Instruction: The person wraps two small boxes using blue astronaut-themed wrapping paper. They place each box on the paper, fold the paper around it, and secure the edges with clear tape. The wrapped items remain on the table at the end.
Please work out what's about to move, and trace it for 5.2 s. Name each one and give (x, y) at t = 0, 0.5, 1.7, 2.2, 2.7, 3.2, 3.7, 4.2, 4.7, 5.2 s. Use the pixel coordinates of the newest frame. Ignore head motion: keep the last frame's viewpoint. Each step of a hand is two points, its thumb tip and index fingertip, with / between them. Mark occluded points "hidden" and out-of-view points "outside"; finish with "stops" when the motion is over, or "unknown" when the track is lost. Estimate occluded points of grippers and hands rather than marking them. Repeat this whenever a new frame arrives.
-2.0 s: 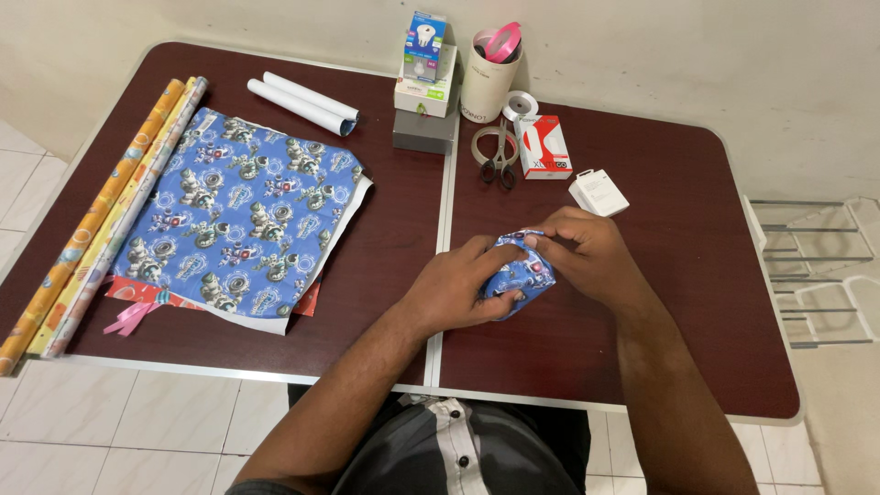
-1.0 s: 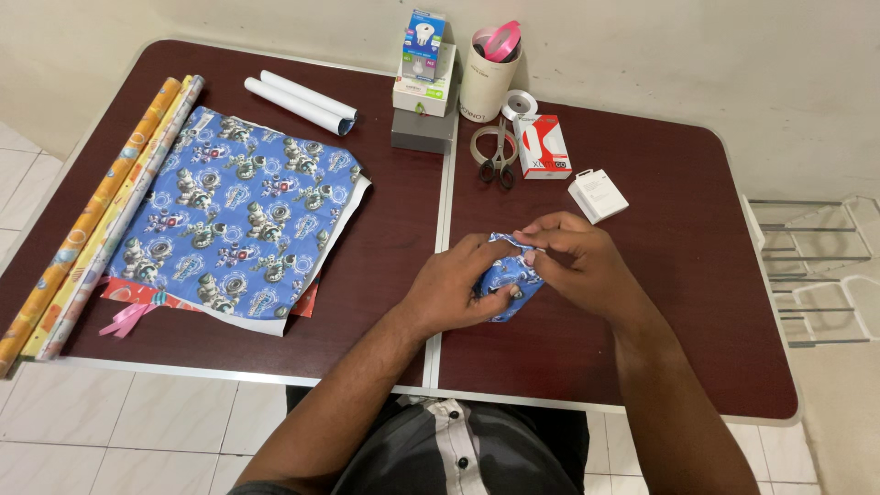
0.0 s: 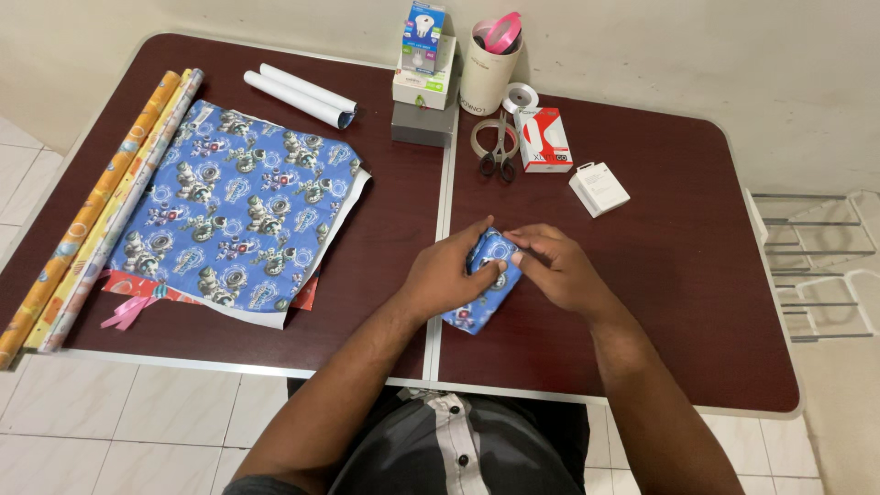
small box in blue astronaut wrapping paper: (484, 281) (485, 257) (493, 263) (497, 262) stops
left hand: (503, 268)/(488, 215) (490, 271)/(497, 225) (477, 288)/(493, 288) (476, 286)/(503, 282) (475, 291)/(507, 286) (472, 289)/(507, 284) (483, 302)/(526, 289) (494, 305)/(475, 258) (504, 289)/(475, 216) (505, 284)/(487, 232)
right hand: (517, 257)/(504, 243) (505, 269)/(500, 251) (548, 263)/(537, 231) (527, 280)/(504, 256) (525, 275)/(514, 267) (520, 279)/(516, 265) (517, 273)/(516, 268) (512, 270)/(516, 263) (515, 267)/(512, 261) (513, 264)/(509, 260)

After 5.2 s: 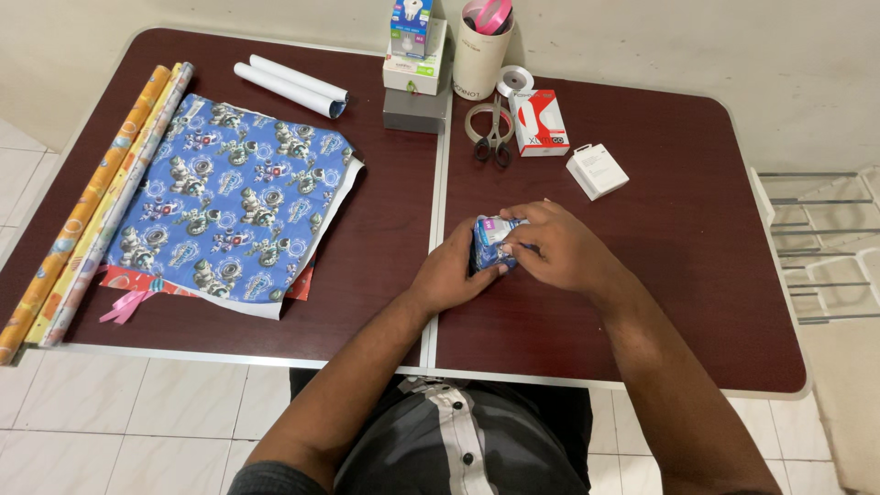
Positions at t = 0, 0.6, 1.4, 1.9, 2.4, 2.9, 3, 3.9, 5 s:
small box in blue astronaut wrapping paper: (495, 245) (496, 239) (496, 240) (499, 240) (508, 242) (508, 243) (509, 242) (517, 246) (517, 250)
left hand: (503, 272)/(483, 220) (503, 272)/(482, 217) (500, 262)/(486, 219) (503, 251)/(488, 222) (504, 243)/(495, 220) (499, 238)/(504, 218) (500, 236)/(503, 215) (508, 232)/(506, 226) (510, 240)/(497, 216)
right hand: (509, 251)/(505, 247) (512, 261)/(512, 248) (508, 254)/(511, 248) (507, 250)/(511, 242) (509, 245)/(513, 195) (510, 240)/(523, 220) (511, 238)/(525, 220) (554, 237)/(534, 238) (532, 278)/(528, 256)

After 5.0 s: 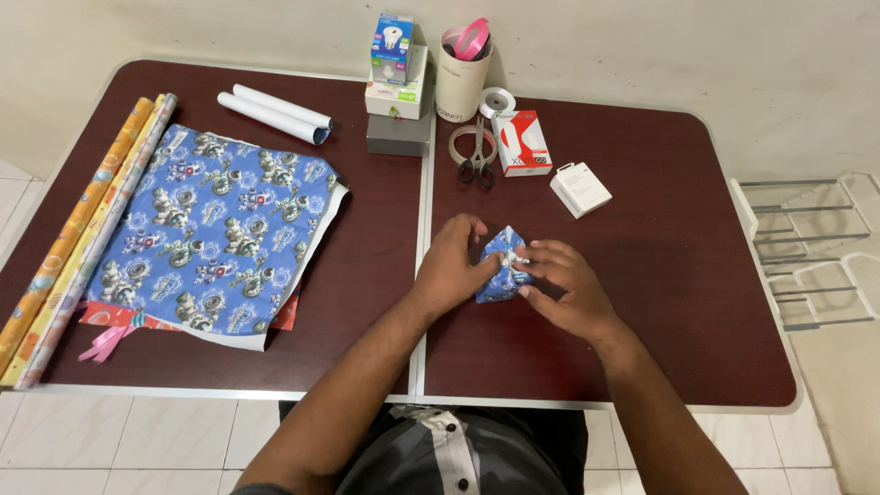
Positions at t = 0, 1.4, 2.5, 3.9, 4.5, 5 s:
left hand: (496, 257)/(482, 234) (507, 288)/(501, 274) (507, 273)/(491, 238) (506, 278)/(498, 277) (507, 272)/(487, 237) (502, 270)/(481, 229)
right hand: (519, 293)/(515, 272) (523, 288)/(522, 269) (521, 269)/(523, 252) (525, 275)/(526, 274) (523, 270)/(530, 264) (522, 265)/(531, 263)

